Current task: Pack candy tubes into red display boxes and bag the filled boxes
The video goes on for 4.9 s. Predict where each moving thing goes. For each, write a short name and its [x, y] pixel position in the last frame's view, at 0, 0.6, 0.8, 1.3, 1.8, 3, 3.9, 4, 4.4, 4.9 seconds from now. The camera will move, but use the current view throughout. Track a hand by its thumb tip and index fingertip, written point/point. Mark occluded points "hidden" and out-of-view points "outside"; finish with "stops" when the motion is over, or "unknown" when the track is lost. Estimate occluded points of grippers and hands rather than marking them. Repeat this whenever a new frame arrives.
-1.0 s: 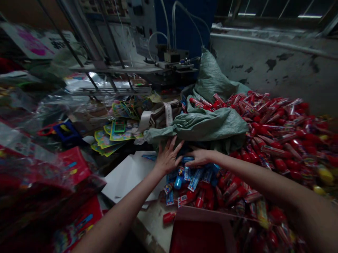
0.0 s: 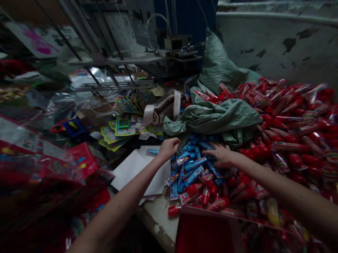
heap of blue candy tubes: [191, 162] [206, 166] stops
blue candy tube: hidden [183, 154] [169, 149] outside [203, 231] hidden hidden hidden [192, 225] [192, 225]
blue candy tube: hidden hidden hidden hidden [175, 181] [202, 230] [201, 222] [201, 221] [201, 218] [201, 218]
left hand: [179, 145]/[182, 144] [185, 159]/[184, 152] [174, 153]/[169, 149] outside [174, 192]/[173, 181] [180, 250]/[179, 223] [174, 226]/[177, 214] [171, 203]/[173, 194] [186, 182]/[181, 171] outside/[179, 233]
right hand: [214, 164]/[202, 152] [298, 208]/[282, 183] outside/[297, 227] outside [202, 232]/[203, 220] [206, 250]/[202, 233] [190, 226]/[183, 232] unknown

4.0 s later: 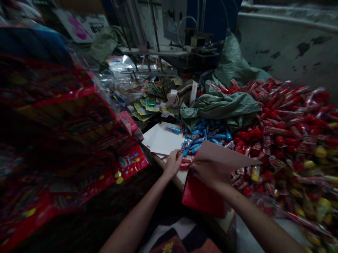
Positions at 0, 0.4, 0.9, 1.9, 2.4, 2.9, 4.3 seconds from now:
blue candy tube: hidden hidden [189, 169] [210, 181] [197, 169] [198, 170] hidden
blue candy tube: hidden hidden [181, 172] [184, 191] [187, 168] [189, 179] [195, 168]
left hand: [183, 155]/[184, 152] [194, 148]/[190, 141] [191, 173]/[190, 162] [186, 180]/[187, 174] [193, 173]/[193, 164] [191, 178]/[185, 174] [189, 191]/[186, 183]

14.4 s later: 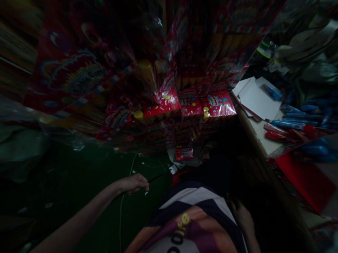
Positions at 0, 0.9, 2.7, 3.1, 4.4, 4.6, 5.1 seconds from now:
blue candy tube: hidden hidden hidden hidden hidden [327, 89] outside
left hand: [151, 184]/[147, 191] [152, 199]/[149, 203] [329, 138]/[309, 127] [310, 145]/[292, 139] [315, 115]/[312, 107] [331, 105]/[321, 102] outside/[330, 153]
right hand: [233, 202]/[232, 199] [232, 202]/[232, 200] [303, 219]/[302, 208] [306, 193]/[306, 188] unknown

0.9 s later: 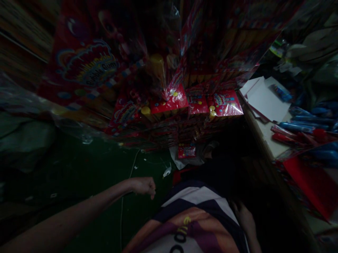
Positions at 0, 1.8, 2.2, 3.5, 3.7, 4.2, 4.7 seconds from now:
blue candy tube: hidden hidden hidden hidden hidden [326, 163] [313, 179]
left hand: [155, 195]/[152, 199] outside/[320, 130] [319, 149]/[300, 142] [325, 118]/[323, 110] outside/[333, 105] outside outside/[327, 165]
right hand: [234, 202]/[233, 200] [308, 223]/[307, 212] [312, 197]/[312, 192] unknown

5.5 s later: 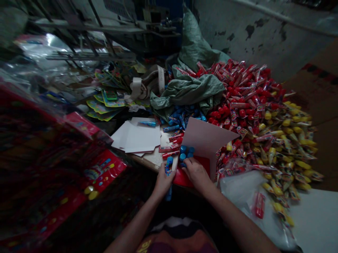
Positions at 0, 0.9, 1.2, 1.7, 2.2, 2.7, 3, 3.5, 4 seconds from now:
blue candy tube: [169, 165] [186, 180] [192, 168] [186, 163] stops
blue candy tube: [168, 190] [173, 212] [171, 203] [169, 184] [182, 181] [187, 176] [179, 172] stops
left hand: [175, 170]/[171, 165] [190, 193]/[191, 182] [176, 174]/[177, 174] [167, 159]/[166, 158] [175, 162]/[174, 157] [178, 164]/[180, 160] [179, 164]/[181, 159] [170, 130]/[170, 123] [175, 135]/[176, 129]
right hand: [185, 169]/[184, 165] [189, 174]/[187, 174] [195, 166]/[195, 165] [182, 167]/[182, 166] [184, 188]/[185, 178] [187, 175]/[191, 176] [180, 172]/[181, 174] [185, 176]/[188, 169] [193, 184]/[190, 181]

